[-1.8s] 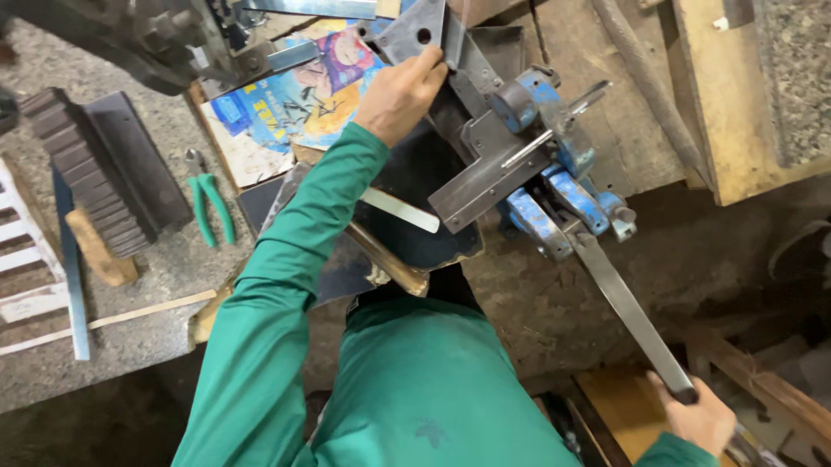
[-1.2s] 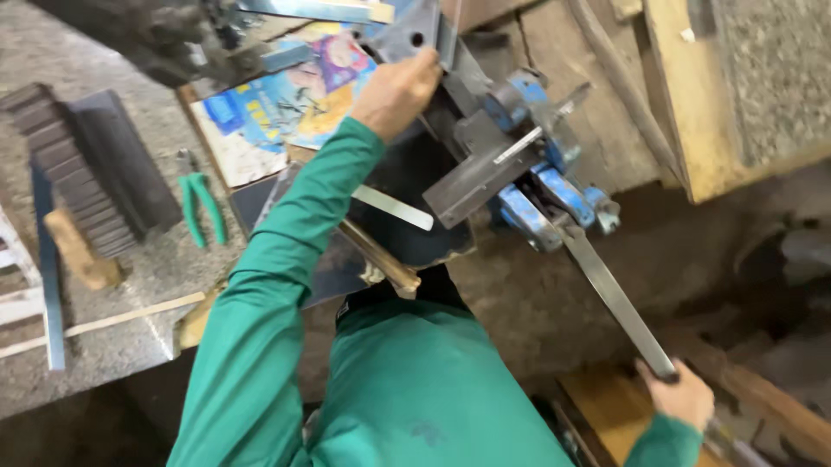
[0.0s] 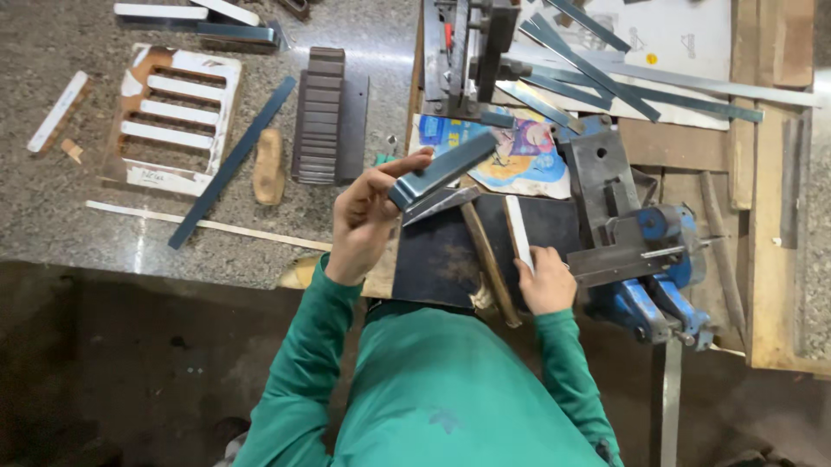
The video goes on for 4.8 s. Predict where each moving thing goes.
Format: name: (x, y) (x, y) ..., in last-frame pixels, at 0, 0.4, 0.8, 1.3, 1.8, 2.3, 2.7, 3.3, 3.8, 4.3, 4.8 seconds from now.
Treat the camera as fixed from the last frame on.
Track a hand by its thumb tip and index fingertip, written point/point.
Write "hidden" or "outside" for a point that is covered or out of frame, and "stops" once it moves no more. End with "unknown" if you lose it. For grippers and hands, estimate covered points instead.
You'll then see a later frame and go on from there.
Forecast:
bent blue steel strip: (443, 170) (425, 206) (441, 213) (451, 209) (449, 211) (454, 215) (453, 214) (461, 222) (464, 222) (457, 217) (454, 217)
white-faced wooden block: (518, 233) (526, 220) (511, 208) (504, 209) (469, 217) (465, 225) (467, 223) (482, 221) (484, 217) (464, 220) (460, 220)
left hand: (402, 197)/(404, 196) (376, 163)/(395, 155) (391, 173)/(412, 164) (403, 175)/(423, 165) (410, 183)/(432, 171) (416, 193)/(436, 184) (413, 190)/(438, 184) (422, 193)/(445, 180) (434, 188)/(451, 188) (418, 186)/(441, 179) (413, 178)/(436, 169)
right hand: (515, 261)/(528, 251) (512, 269)/(523, 242) (501, 260)/(516, 235) (495, 260)/(515, 231) (485, 264)/(495, 233) (486, 267)/(496, 236) (490, 267)/(499, 236) (487, 265)/(505, 236) (489, 258)/(507, 229) (481, 264)/(493, 234) (474, 265)/(488, 230)

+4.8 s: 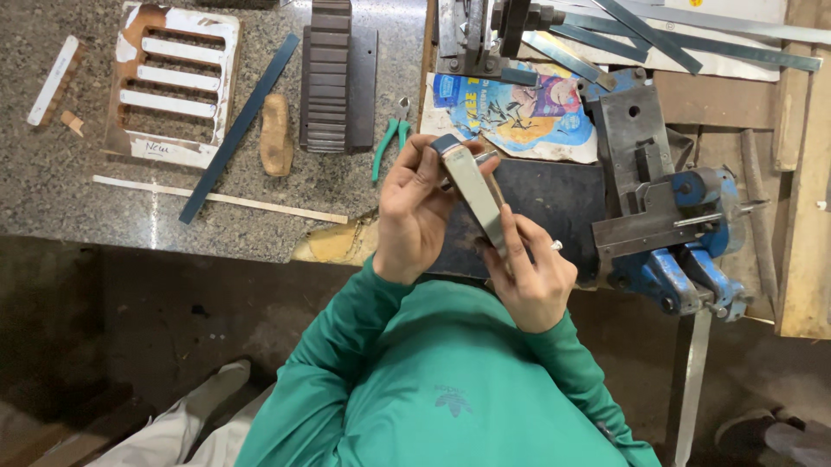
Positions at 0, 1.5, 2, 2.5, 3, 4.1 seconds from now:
bent blue steel strip: (467, 192) (493, 195) (502, 208) (500, 203) (496, 205) (495, 216)
white-faced wooden block: (474, 195) (508, 186) (500, 218) (495, 206) (500, 197) (502, 210)
left hand: (423, 150)/(448, 139) (430, 151)/(439, 150) (430, 157)/(439, 152) (428, 157)/(434, 151) (421, 148)/(446, 135) (442, 161)/(456, 136)
right hand: (487, 243)/(505, 206) (548, 248)/(562, 221) (575, 257)/(557, 231) (570, 240)/(544, 229) (581, 235)/(549, 226) (575, 264)/(535, 243)

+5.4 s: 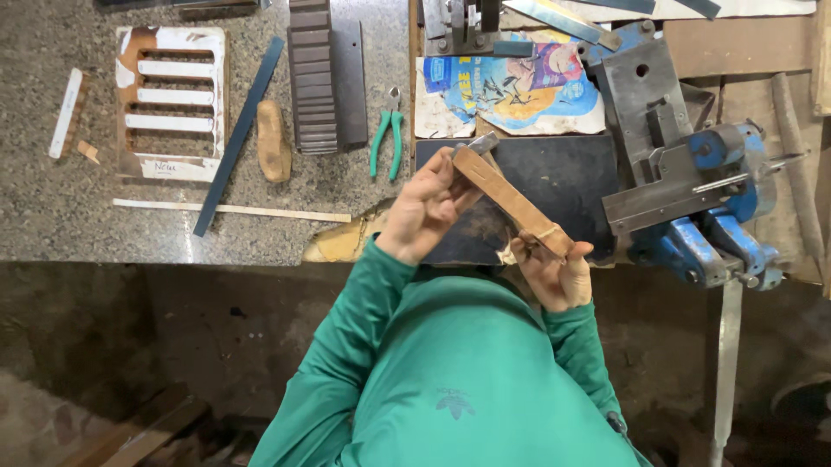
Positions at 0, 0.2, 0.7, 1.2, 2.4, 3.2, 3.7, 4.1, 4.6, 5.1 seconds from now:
bent blue steel strip: (506, 208) (521, 205) (539, 196) (617, 143) (639, 89) (679, 72) (591, 167) (421, 195) (413, 206) (455, 232)
white-faced wooden block: (513, 202) (527, 200) (544, 167) (544, 167) (544, 167) (544, 167) (544, 167) (541, 160) (454, 195) (501, 224)
long steel bender lever: (727, 366) (727, 366) (727, 366) (727, 366) (667, 381) (673, 367) (727, 377) stops
left hand: (445, 161)/(461, 156) (467, 168)/(474, 156) (497, 154)/(503, 152) (599, 170)/(618, 147) (619, 79)/(654, 80) (658, 65)/(703, 66) (566, 133)/(580, 74) (376, 154)/(389, 124) (375, 155)/(395, 148) (416, 188)/(437, 176)
right hand: (591, 248)/(543, 227) (598, 238)/(560, 224) (589, 233)/(559, 224) (702, 315)/(699, 304) (698, 446)/(719, 452) (681, 420)/(705, 433) (558, 217)/(572, 196) (536, 179)/(547, 156) (471, 238)/(468, 202) (509, 269)/(525, 237)

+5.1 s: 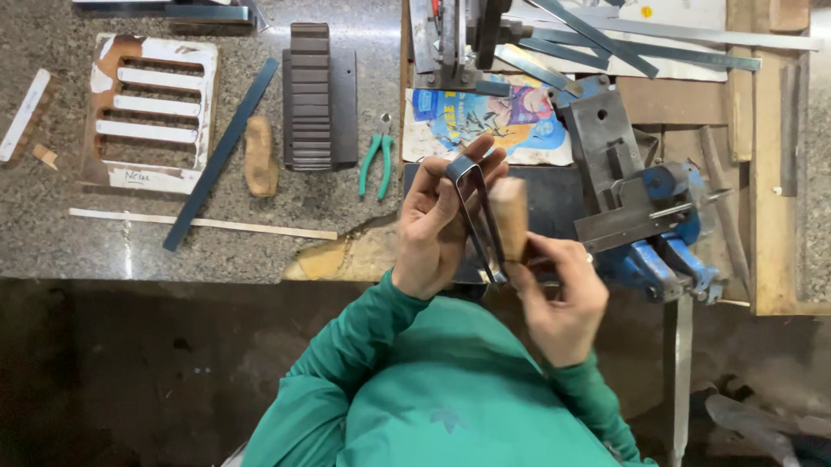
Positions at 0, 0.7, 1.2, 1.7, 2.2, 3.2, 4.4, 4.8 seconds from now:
bent blue steel strip: (478, 221) (514, 237) (499, 244) (491, 239) (503, 229) (483, 227) (496, 253) (496, 269)
white-faced wooden block: (509, 221) (533, 226) (517, 234) (505, 232) (513, 240) (494, 225) (506, 260) (502, 275)
left hand: (445, 180)/(462, 171) (491, 197)/(504, 192) (489, 215)/(500, 211) (477, 210)/(489, 203) (516, 237)/(495, 207) (434, 172)/(477, 142) (484, 218)/(488, 201) (488, 237)/(494, 224)
right hand: (515, 262)/(531, 231) (524, 265)/(543, 240) (518, 276)/(533, 252) (515, 276)/(523, 236) (509, 262)/(526, 236) (520, 290)/(517, 255) (530, 297)/(507, 280) (517, 310)/(501, 303)

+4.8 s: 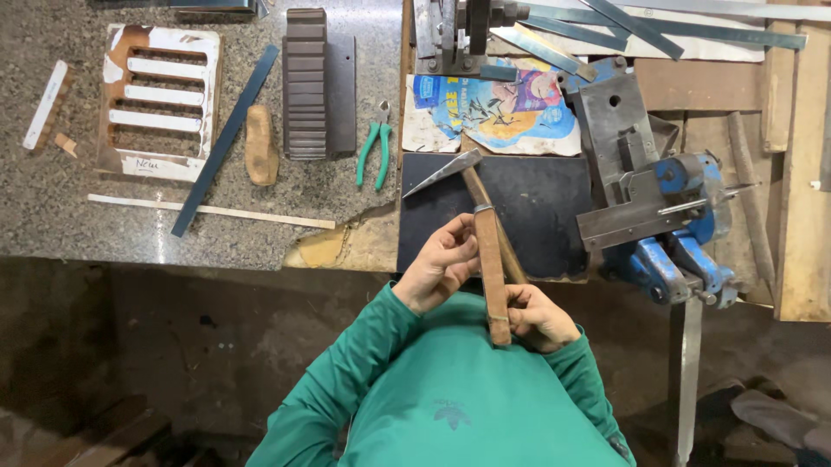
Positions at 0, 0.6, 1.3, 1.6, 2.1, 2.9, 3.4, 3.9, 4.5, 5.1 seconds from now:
bent blue steel strip: (486, 270) (484, 268) (502, 215) (558, 190) (601, 127) (598, 122) (597, 124) (581, 130) (674, 101) (485, 177)
white-faced wooden block: (492, 276) (498, 260) (550, 194) (550, 194) (550, 194) (550, 194) (550, 194) (550, 194) (550, 194) (531, 191)
long steel bender lever: (688, 379) (688, 379) (688, 379) (688, 379) (649, 372) (639, 387) (635, 383) (648, 387) (655, 381) (677, 386)
left hand: (474, 239)/(483, 224) (473, 220)/(481, 208) (508, 186)/(505, 164) (559, 200)/(557, 167) (579, 145)/(612, 121) (571, 139)/(607, 124) (573, 136)/(590, 129) (565, 145)/(579, 134) (631, 129)/(654, 106) (471, 169)/(483, 165)
right hand: (507, 312)/(493, 304) (510, 294)/(490, 278) (515, 250)/(525, 233) (565, 236)/(574, 220) (653, 428)/(671, 440) (653, 449)/(670, 464) (646, 447)/(668, 459) (641, 441)/(653, 453) (649, 435)/(661, 434) (520, 229)/(540, 215)

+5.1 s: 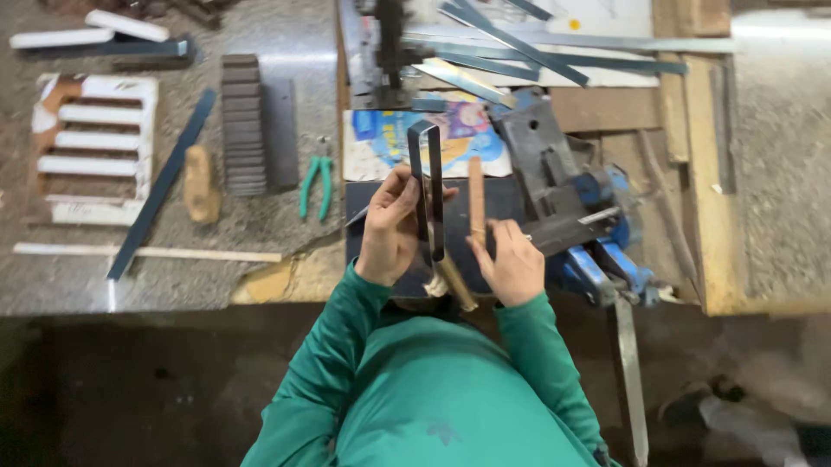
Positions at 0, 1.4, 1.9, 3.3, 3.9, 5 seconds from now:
bent blue steel strip: (427, 192) (376, 196) (382, 211) (458, 216) (459, 213) (457, 271)
white-faced wooden block: (476, 204) (392, 197) (386, 204) (456, 223) (455, 227) (463, 257)
left hand: (414, 186)/(425, 181) (385, 201)/(363, 167) (358, 183)/(360, 152) (377, 199)/(389, 186) (376, 214)/(388, 201) (426, 249)/(413, 194)
right hand: (470, 241)/(487, 226) (416, 251)/(410, 208) (422, 263)/(419, 231) (536, 246)/(512, 238) (540, 241)/(512, 228) (472, 307)/(487, 255)

